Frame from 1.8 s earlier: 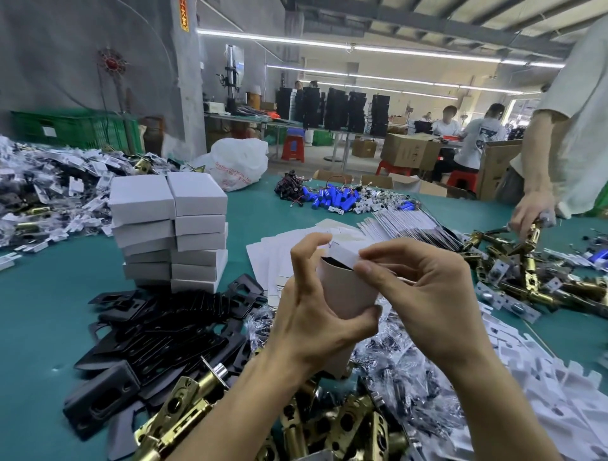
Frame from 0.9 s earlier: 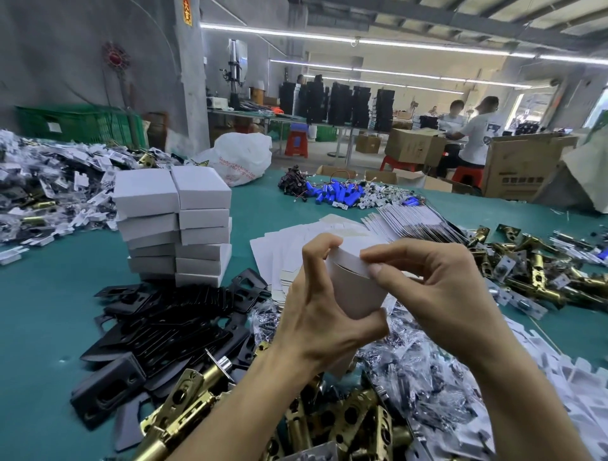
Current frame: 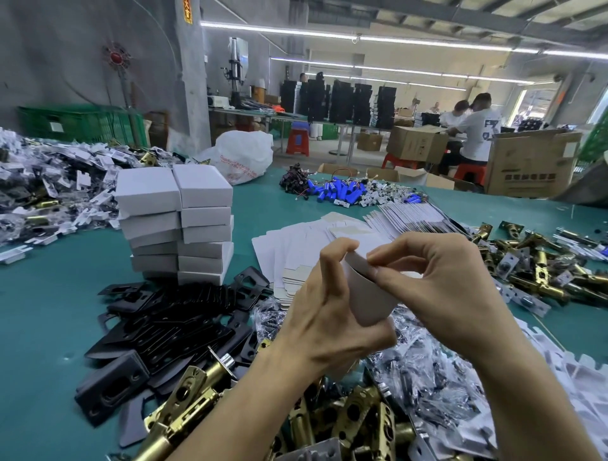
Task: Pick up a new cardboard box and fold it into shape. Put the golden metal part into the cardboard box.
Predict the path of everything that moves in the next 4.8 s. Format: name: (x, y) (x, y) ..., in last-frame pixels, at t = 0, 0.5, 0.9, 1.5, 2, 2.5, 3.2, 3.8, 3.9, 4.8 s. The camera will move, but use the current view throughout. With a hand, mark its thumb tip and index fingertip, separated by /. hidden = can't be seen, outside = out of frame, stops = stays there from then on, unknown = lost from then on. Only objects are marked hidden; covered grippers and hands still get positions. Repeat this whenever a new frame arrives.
white cardboard box: (367, 302) (368, 297) (352, 283) (345, 278) (345, 275) (344, 276) (342, 273) (339, 268) (341, 268) (362, 215)
left hand: (387, 321)/(361, 250) (393, 319)/(354, 244) (383, 295)/(346, 233) (379, 281)/(340, 214) (377, 290)/(352, 222) (372, 290)/(359, 220) (366, 294)/(342, 218) (374, 277)/(342, 225) (373, 276)/(343, 225) (319, 211)/(288, 207)
right hand: (362, 271)/(366, 269) (359, 264)/(369, 267) (360, 277)/(354, 243) (384, 253)/(367, 226) (369, 249)/(365, 243) (374, 244)/(378, 241) (383, 261)/(375, 243) (349, 263)/(354, 243) (341, 269)/(344, 239) (377, 241)/(409, 185)

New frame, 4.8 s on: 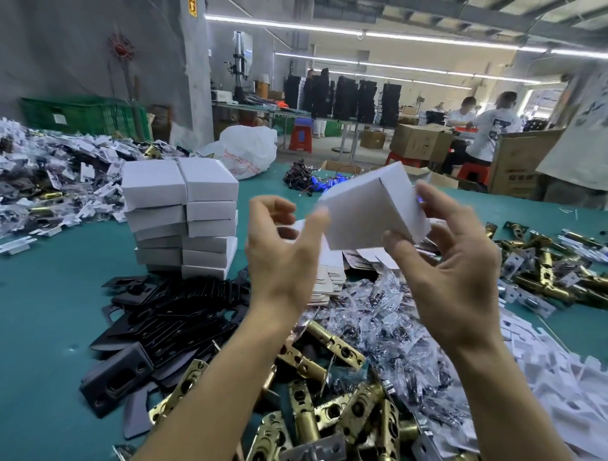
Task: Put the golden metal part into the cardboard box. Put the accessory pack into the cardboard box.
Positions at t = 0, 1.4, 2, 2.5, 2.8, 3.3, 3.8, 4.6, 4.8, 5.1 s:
white cardboard box: (371, 211) (340, 256) (374, 307) (374, 307) (366, 303) (336, 257) (342, 247) (350, 255) (361, 263) (371, 275)
golden metal latch: (335, 345) (439, 228) (452, 219) (439, 246) hidden hidden hidden hidden hidden hidden
small white plastic accessory: hidden hidden hidden hidden hidden hidden hidden (448, 228) (424, 211) (399, 242)
left hand: (327, 206)/(296, 202) (363, 270)/(364, 252) (368, 321)/(401, 306) (379, 329)/(411, 305) (359, 322)/(396, 297) (344, 256)/(354, 249) (367, 267)/(361, 241) (376, 301)/(371, 260) (381, 312)/(376, 280) (388, 317)/(379, 292)
right hand: (385, 238)/(420, 182) (464, 220)/(454, 210) (472, 198)/(493, 178) (424, 243)/(430, 217) (392, 248)/(382, 259) (396, 286)/(388, 293) (482, 323)/(474, 315) (434, 227)/(455, 221) (419, 229)/(411, 215) (407, 248)/(402, 256)

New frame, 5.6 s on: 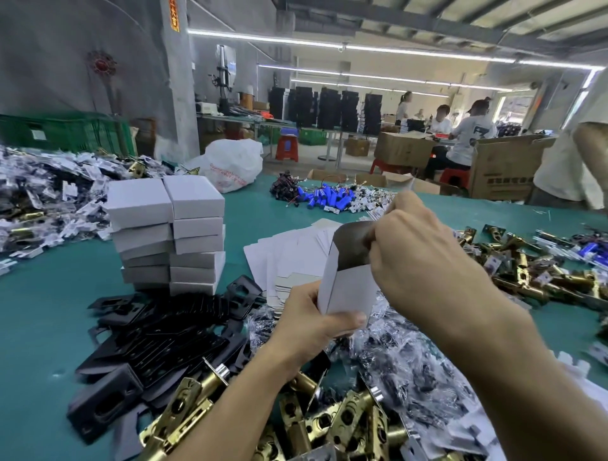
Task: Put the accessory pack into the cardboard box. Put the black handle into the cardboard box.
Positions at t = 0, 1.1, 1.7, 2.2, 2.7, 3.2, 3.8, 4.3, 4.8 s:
white cardboard box: (348, 283) (310, 254) (265, 219) (263, 219) (301, 242) (350, 279) (356, 290) (339, 282) (324, 272)
black metal plate: hidden hidden hidden (302, 346) (368, 289) (397, 240) (363, 268) hidden hidden
left hand: (366, 322)/(359, 300) (335, 277)/(320, 265) (290, 232)/(270, 226) (290, 233)/(270, 225) (322, 263)/(303, 246) (360, 315)/(355, 288) (369, 327)/(367, 297) (361, 313)/(349, 289) (347, 295)/(337, 270)
right hand: (381, 243)/(382, 258) (389, 246)/(385, 266) (305, 325)/(298, 316) (296, 357)/(306, 340) (374, 288)/(368, 278) (405, 241)/(406, 221) (379, 265)/(355, 252) (419, 257)/(404, 257) (379, 364)/(378, 356)

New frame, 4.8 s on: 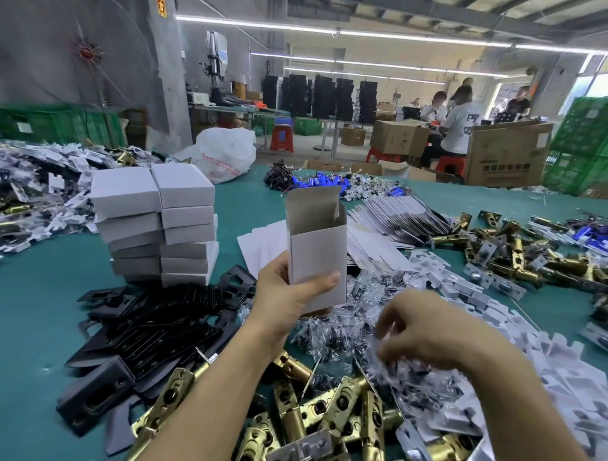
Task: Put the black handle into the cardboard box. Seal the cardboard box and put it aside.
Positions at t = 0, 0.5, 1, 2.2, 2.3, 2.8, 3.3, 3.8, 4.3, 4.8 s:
white cardboard box: (317, 259) (354, 293) (348, 292) (355, 309) (357, 312) (361, 317) (359, 318) (361, 320) (366, 274) (223, 150)
clear bag of screws: (385, 356) (369, 240) hidden hidden hidden hidden hidden hidden hidden hidden
left hand: (341, 281)/(330, 256) (364, 326)/(367, 293) (360, 320)/(359, 293) (348, 276)/(353, 265) (351, 278)/(357, 271) (361, 281)/(346, 271) (354, 272)/(361, 262) (370, 296)/(356, 280) (370, 301)/(354, 283) (237, 163)/(242, 176)
right hand: (374, 350)/(374, 341) (373, 227)/(386, 225) (327, 279)/(335, 278) (375, 284)/(365, 276) (383, 274)/(377, 255) (369, 278)/(375, 266) (370, 280)/(368, 278) (372, 296)/(363, 283) (398, 259)/(397, 231) (357, 272)/(351, 245)

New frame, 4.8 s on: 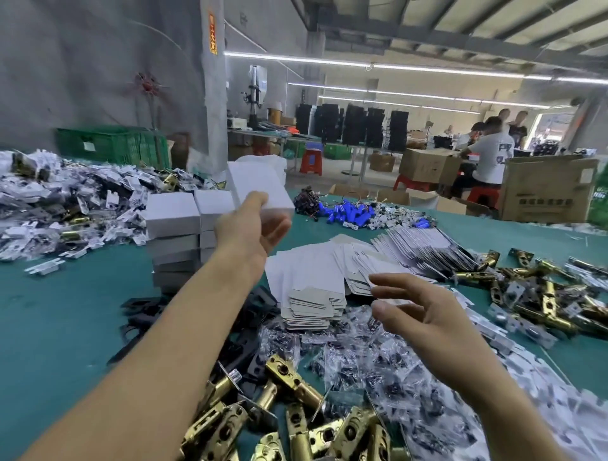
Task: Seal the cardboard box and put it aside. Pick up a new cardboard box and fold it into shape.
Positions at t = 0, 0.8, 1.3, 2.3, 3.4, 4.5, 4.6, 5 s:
white cardboard box: (259, 188) (182, 199) (170, 197) (168, 200) (168, 200) (172, 193) stops
white cardboard box: (315, 276) (315, 276) (315, 276) (319, 277) (404, 326) (403, 329) (400, 330) (378, 330)
left hand: (269, 196)/(273, 208) (212, 182)/(191, 214) (174, 202)/(165, 226) (316, 296)/(291, 287) (390, 322)/(381, 327) (161, 208)/(146, 205) (164, 208)/(146, 205) (227, 225)/(202, 236)
right hand: (372, 306)/(368, 279) (363, 315)/(355, 296) (360, 317)/(354, 299) (358, 326)/(350, 309) (401, 276)/(455, 259) (393, 288)/(416, 265) (390, 288)/(412, 263) (358, 313)/(392, 253)

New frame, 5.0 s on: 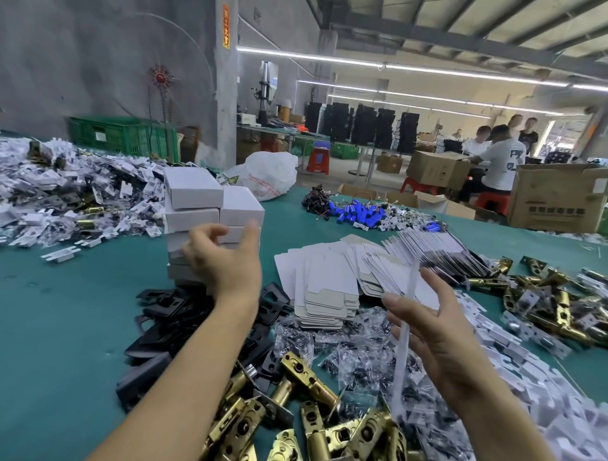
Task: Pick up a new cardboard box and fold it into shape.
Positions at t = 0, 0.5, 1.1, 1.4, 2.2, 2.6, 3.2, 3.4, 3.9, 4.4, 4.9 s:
white cardboard box: (406, 333) (382, 323) (393, 293) (397, 299) (382, 282) (387, 295) (377, 304) (379, 304) (386, 312) (369, 286) (369, 293)
left hand: (248, 221)/(224, 231) (428, 290)/(367, 232) (413, 347)/(371, 238) (404, 354)/(380, 250) (405, 301)/(373, 254) (414, 328)/(377, 281) (410, 325)/(361, 271) (407, 329)/(369, 265) (402, 344)/(378, 263) (409, 297)/(367, 246) (396, 303)/(363, 254)
right hand: (385, 315)/(413, 256) (364, 338)/(392, 245) (385, 284)/(381, 277) (408, 285)/(406, 306) (384, 293)/(372, 288) (405, 280)/(428, 250) (379, 291)/(381, 279) (386, 286)/(392, 283) (393, 308)/(399, 305) (386, 299)/(388, 263) (381, 305)/(377, 284)

